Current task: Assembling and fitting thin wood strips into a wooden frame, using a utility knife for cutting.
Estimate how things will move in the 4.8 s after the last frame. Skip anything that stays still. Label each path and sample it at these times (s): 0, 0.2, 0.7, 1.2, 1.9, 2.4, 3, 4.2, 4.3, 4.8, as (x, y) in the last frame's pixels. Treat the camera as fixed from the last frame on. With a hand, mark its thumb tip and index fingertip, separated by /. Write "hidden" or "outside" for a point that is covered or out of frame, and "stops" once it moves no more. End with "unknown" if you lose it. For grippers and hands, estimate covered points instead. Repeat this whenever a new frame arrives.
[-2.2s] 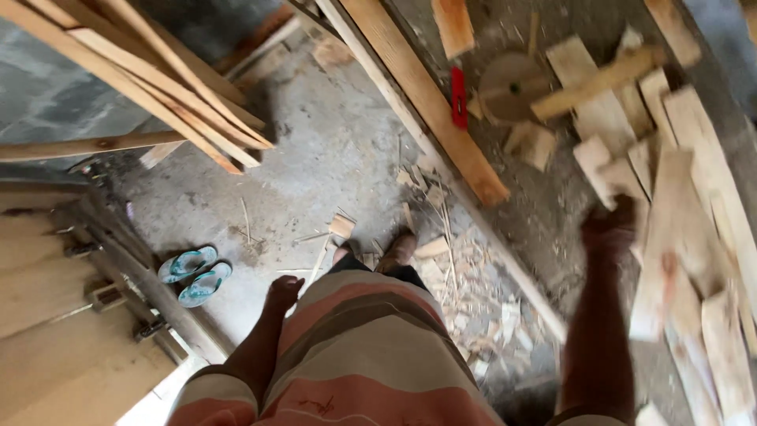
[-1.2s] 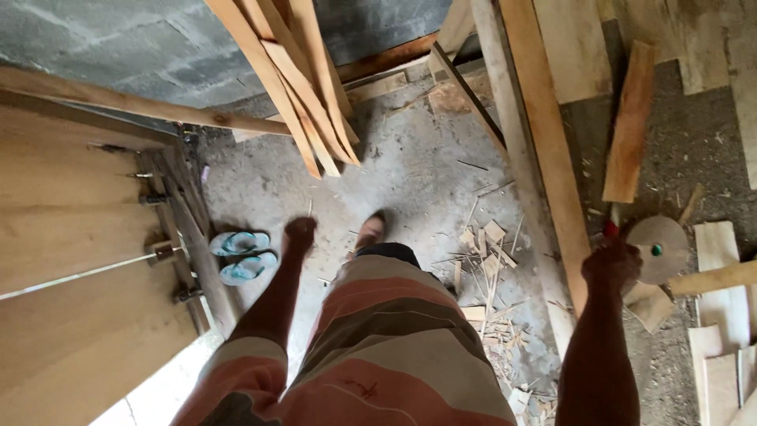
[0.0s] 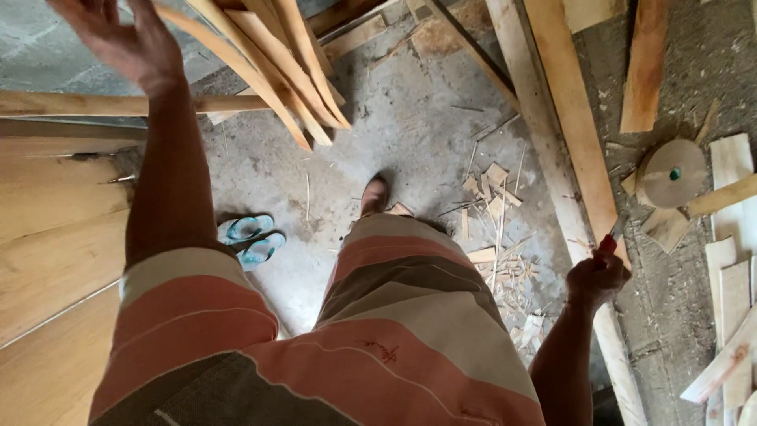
red utility knife: (608, 244) (605, 241) (494, 236) (511, 280) outside outside outside outside outside outside
long thin wood strip: (172, 60) (154, 49) (184, 98) (316, 114) (542, 356) (597, 368) (646, 278) (639, 247) (639, 248) (640, 254)
right hand: (596, 259)/(592, 255) (597, 251)/(604, 246) (492, 239)/(490, 231) (514, 302)/(530, 284) outside outside outside outside outside outside

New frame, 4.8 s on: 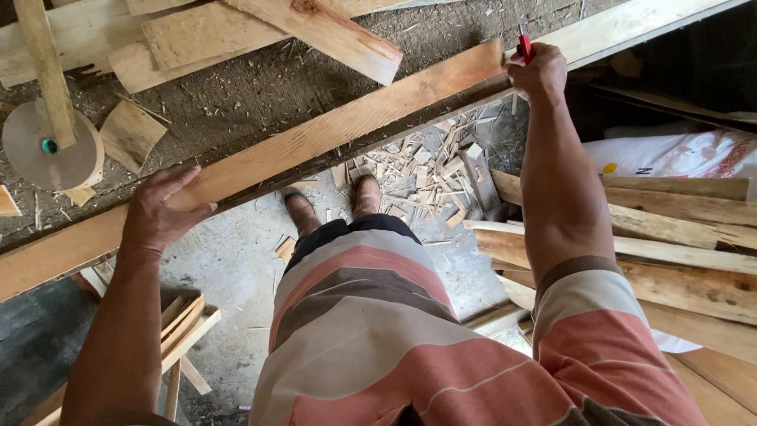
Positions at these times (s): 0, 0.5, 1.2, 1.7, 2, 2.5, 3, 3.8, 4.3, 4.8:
red utility knife: (524, 46) (526, 48) (526, 39) (527, 38) (527, 39) (530, 27) (541, 25) (524, 15) (517, 12) (511, 2)
long thin wood strip: (183, 196) (190, 199) (181, 183) (182, 181) (182, 182) (153, 196) (125, 191) (129, 182) (131, 167) (132, 165)
left hand: (214, 210)/(197, 170) (222, 217)/(203, 179) (213, 200)/(198, 160) (211, 200)/(201, 162) (212, 201)/(200, 162) (211, 195)/(190, 161) (178, 182)/(176, 178) (168, 176)/(169, 182) (166, 165)/(165, 170) (162, 167)/(164, 169)
right hand: (506, 66)/(514, 62) (510, 61)/(517, 62) (508, 55)/(519, 61) (508, 54)/(522, 60) (507, 56)/(521, 61) (521, 46)/(530, 49) (537, 26)/(545, 27) (514, 38)/(520, 38) (492, 19)/(503, 26) (490, 19)/(508, 25)

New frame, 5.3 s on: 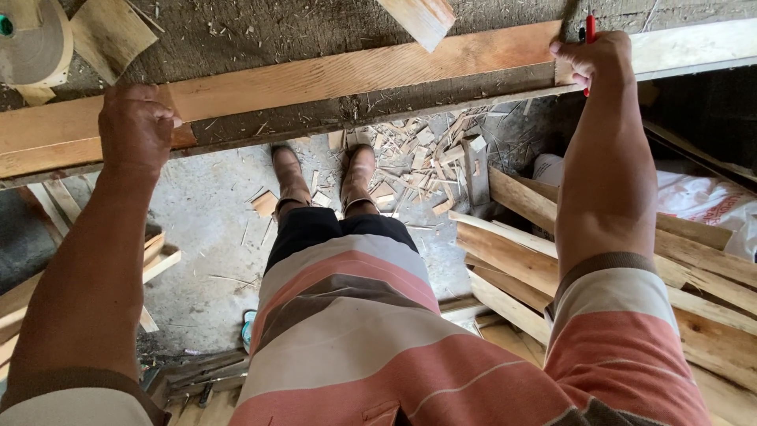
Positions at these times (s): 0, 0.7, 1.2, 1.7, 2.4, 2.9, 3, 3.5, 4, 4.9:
red utility knife: (590, 33) (607, 45) (479, 110) (130, 47) (351, 281) (382, 344) (402, 354) (225, 331) (257, 226) (270, 182)
long thin wood strip: (132, 109) (123, 122) (112, 161) (159, 181) (183, 165) (180, 153) (182, 153) (188, 156) (184, 162) (169, 164)
short pale wood slat: (24, 12) (24, 12) (24, 12) (128, 28) (357, 150) (366, 164) (365, 161) (344, 144) (263, 101) (239, 60)
left hand: (167, 117)/(170, 120) (167, 119)/(180, 130) (173, 163)/(171, 164) (213, 190)/(206, 160) (222, 167)/(225, 169) (216, 159)/(220, 163) (217, 162)/(223, 163) (228, 162)/(230, 167) (233, 169)/(233, 169) (207, 172)/(222, 165)
right hand: (554, 47)/(573, 56) (550, 48)/(566, 54) (443, 126)/(458, 126) (96, 46)/(119, 58) (323, 273)/(337, 250) (358, 332)/(382, 324) (378, 334)/(401, 343) (195, 308)/(200, 296) unknown

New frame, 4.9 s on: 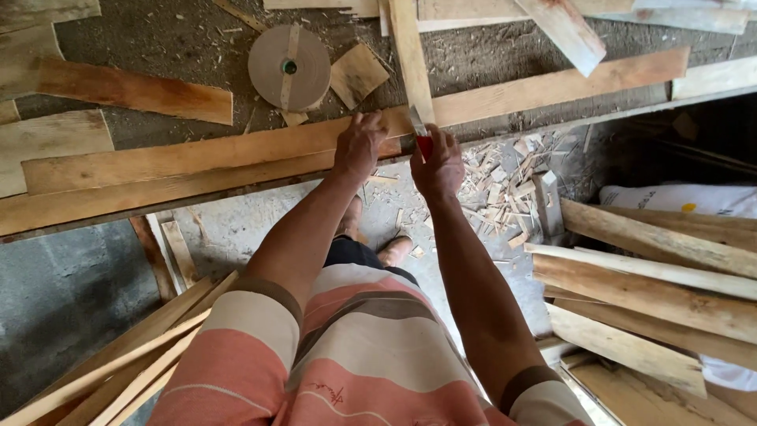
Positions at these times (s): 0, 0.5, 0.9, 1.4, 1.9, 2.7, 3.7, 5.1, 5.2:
red utility knife: (423, 143) (414, 219) (397, 224) (395, 230) (400, 238) (397, 227) stops
short pale wood slat: (409, 53) (400, 142) (392, 145) (390, 149) (388, 159) (390, 149) stops
left hand: (372, 139)/(385, 132) (370, 134)/(378, 107) (369, 130)/(382, 113) (363, 129)/(380, 109) (362, 126)/(376, 109) (368, 123)/(381, 115) (366, 123)/(383, 113) (386, 147)/(382, 113) (386, 147)/(382, 113)
right hand: (417, 151)/(431, 128) (413, 226)/(416, 200) (397, 235)/(404, 202) (396, 242)/(404, 205) (400, 250)/(406, 214) (396, 236)/(405, 207) stops

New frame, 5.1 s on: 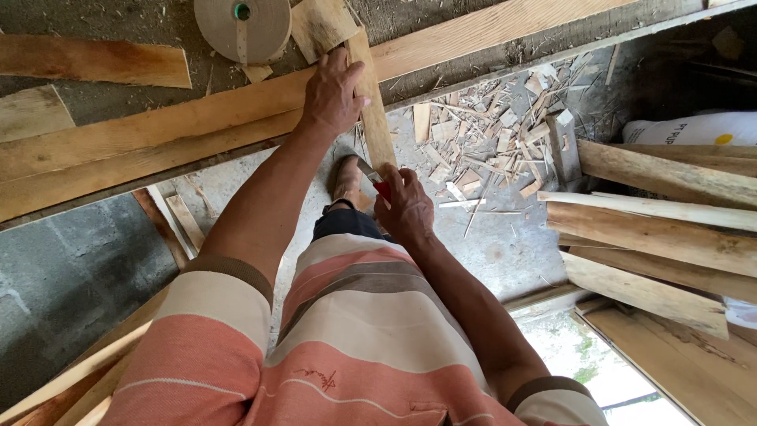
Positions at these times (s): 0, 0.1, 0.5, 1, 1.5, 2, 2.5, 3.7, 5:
red utility knife: (381, 187) (381, 187) (382, 187) (382, 185) (381, 186) (384, 190) (397, 115) (376, 96) (372, 73)
short pale wood slat: (373, 104) (371, 104) (372, 106) (372, 104) (370, 107) (368, 111) (374, 133) stops
left hand: (366, 103)/(358, 64) (365, 104)/(358, 65) (367, 104)/(358, 62) (366, 106)/(357, 64) (366, 106)/(354, 67) (364, 107)/(352, 69) (366, 107)/(357, 72) (358, 71)/(348, 83) (355, 89)/(355, 74)
right hand: (379, 201)/(383, 167) (379, 200)/(384, 168) (380, 199)/(385, 166) (381, 199)/(386, 165) (381, 200)/(386, 165) (380, 204)/(388, 173) (397, 128)/(400, 109) (386, 107)/(373, 90) (385, 86)/(371, 75)

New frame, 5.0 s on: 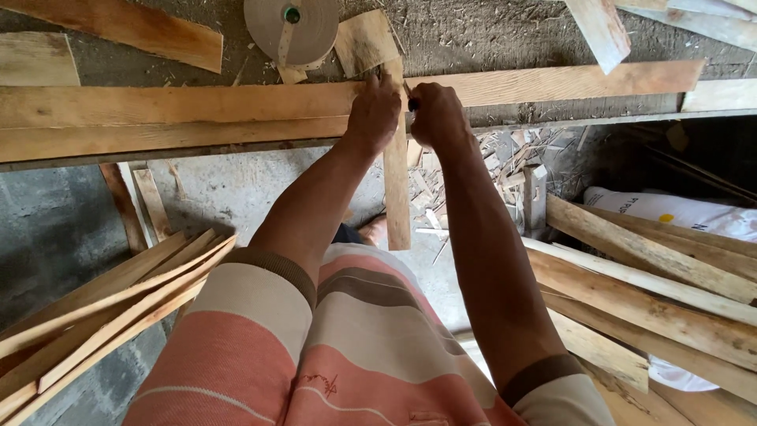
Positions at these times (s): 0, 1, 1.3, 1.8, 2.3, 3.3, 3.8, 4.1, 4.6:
red utility knife: (412, 102) (417, 110) (413, 101) (413, 102) (416, 144) (411, 102) (413, 139) (417, 142) (414, 106)
right hand: (421, 117)/(410, 104) (420, 119)/(420, 102) (414, 108)/(415, 94) (424, 125)/(409, 108) (422, 156)/(414, 134) (419, 118)/(409, 103) (421, 149)/(412, 131) (422, 149)/(416, 134) (417, 112)/(417, 96)

